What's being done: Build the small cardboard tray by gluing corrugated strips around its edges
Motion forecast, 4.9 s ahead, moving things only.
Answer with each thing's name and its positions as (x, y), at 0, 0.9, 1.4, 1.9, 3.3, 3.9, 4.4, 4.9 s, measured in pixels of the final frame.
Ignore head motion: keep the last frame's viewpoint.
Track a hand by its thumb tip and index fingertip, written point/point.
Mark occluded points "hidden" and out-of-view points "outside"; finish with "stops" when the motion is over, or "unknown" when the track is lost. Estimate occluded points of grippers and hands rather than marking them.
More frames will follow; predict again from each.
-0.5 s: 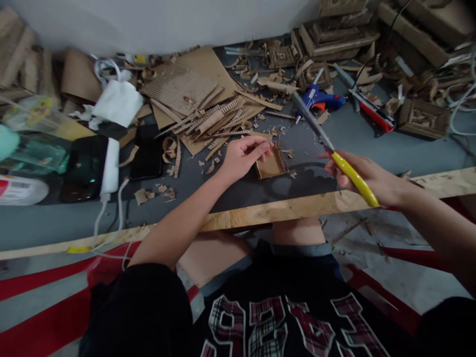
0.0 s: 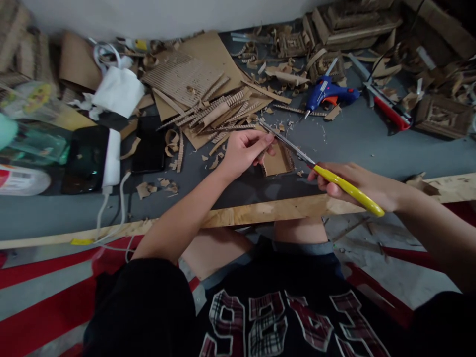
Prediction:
scissors with red and yellow handles: (332, 155) (310, 160) (311, 159) (354, 143) (366, 139) stops
short corrugated cardboard strip: (270, 139) (267, 135) (268, 133) (256, 120) (269, 130) stops
left hand: (277, 134)/(276, 144) (275, 132)/(274, 142) (273, 130)/(274, 138) (260, 123)/(261, 108) (266, 128)/(260, 125) (267, 129)/(261, 127) (267, 131)/(261, 127) (269, 134)/(265, 130)

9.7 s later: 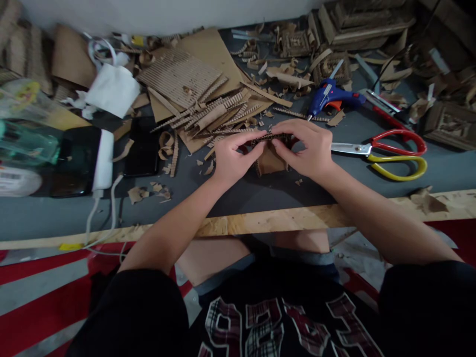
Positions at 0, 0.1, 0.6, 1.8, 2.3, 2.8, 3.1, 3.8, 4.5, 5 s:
blue hot glue gun: (327, 93) (327, 93) (327, 93) (327, 93) (327, 93) (327, 93) (327, 93) (327, 93) (327, 95) (378, 12)
left hand: (265, 141)/(265, 134) (265, 142)/(265, 136) (264, 142)/(264, 133) (267, 145)/(265, 140) (267, 145)/(267, 140) (268, 145)/(267, 140) (273, 147)/(268, 138) (270, 144)/(266, 134) (260, 145)/(262, 141) (261, 145)/(263, 145)
right hand: (278, 140)/(268, 135) (276, 140)/(269, 136) (276, 139)/(268, 135) (275, 139)/(267, 140) (277, 144)/(267, 141) (278, 144)/(266, 140) (276, 146)/(268, 135) (280, 143)/(272, 137) (326, 108)/(345, 92) (347, 58)/(376, 17)

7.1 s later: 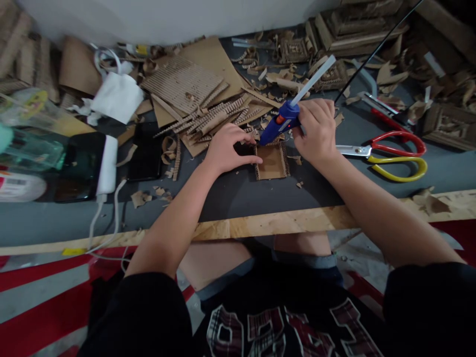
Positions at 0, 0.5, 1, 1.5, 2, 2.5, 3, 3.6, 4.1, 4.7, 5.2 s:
blue hot glue gun: (284, 118) (288, 118) (296, 118) (313, 106) (298, 112) (290, 117) (291, 119) (299, 116) (298, 119) (306, 115) (322, 98)
left hand: (263, 163)/(254, 146) (263, 163)/(254, 146) (265, 164)/(254, 146) (265, 161)/(253, 147) (265, 162)/(255, 147) (265, 163)/(255, 148) (265, 163)/(255, 147) (264, 164)/(253, 147) (267, 164)/(255, 147) (266, 163)/(255, 147) (250, 135)/(256, 127)
right hand: (294, 124)/(281, 107) (297, 116)/(285, 108) (306, 113)/(294, 109) (301, 119)/(310, 92) (292, 124)/(294, 103) (294, 126)/(289, 103) (301, 123)/(289, 106) (308, 114)/(294, 104) (308, 114)/(291, 101) (306, 117)/(301, 94) (313, 107)/(340, 81)

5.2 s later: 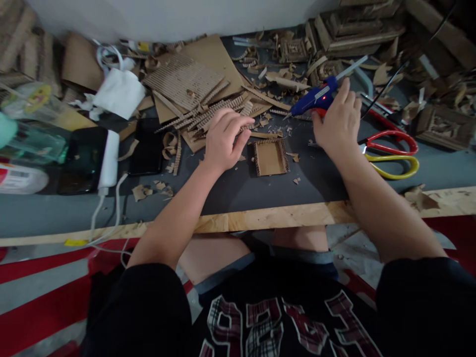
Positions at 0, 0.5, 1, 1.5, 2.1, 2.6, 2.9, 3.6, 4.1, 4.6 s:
left hand: (249, 131)/(255, 124) (261, 141)/(261, 127) (268, 153)/(264, 126) (264, 156)/(261, 137) (264, 156)/(262, 141) (268, 158)/(263, 140) (268, 159)/(263, 145) (261, 145)/(262, 145) (260, 145)/(258, 143) (262, 146)/(265, 138)
right hand: (311, 105)/(337, 81) (270, 140)/(262, 136) (275, 134)/(269, 141) (269, 137)/(267, 142) (271, 138)/(269, 142) (271, 141)/(266, 141) (270, 146)/(266, 147) (272, 144)/(264, 143) (275, 141)/(267, 138) (272, 144)/(264, 137)

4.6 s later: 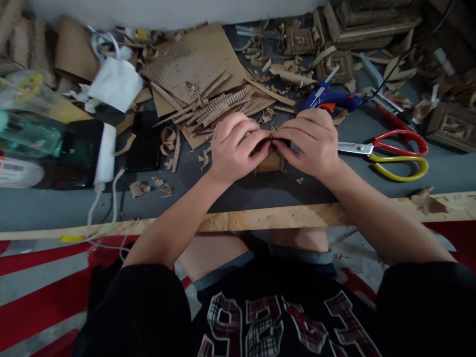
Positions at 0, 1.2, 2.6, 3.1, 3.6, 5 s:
small cardboard tray: (270, 158) (271, 158) (267, 145) (264, 142) (268, 140) hidden
short corrugated cardboard strip: (271, 135) (271, 135) (275, 122) (273, 121) (275, 118) hidden
left hand: (265, 144)/(268, 135) (262, 145)/(266, 134) (270, 136)/(260, 139) (261, 133)/(251, 140) (265, 130)/(252, 140) (236, 116)/(239, 119)
right hand: (275, 142)/(266, 135) (277, 140)/(267, 133) (284, 129)/(280, 125) (283, 130)/(280, 127) (285, 127)/(280, 118) unknown

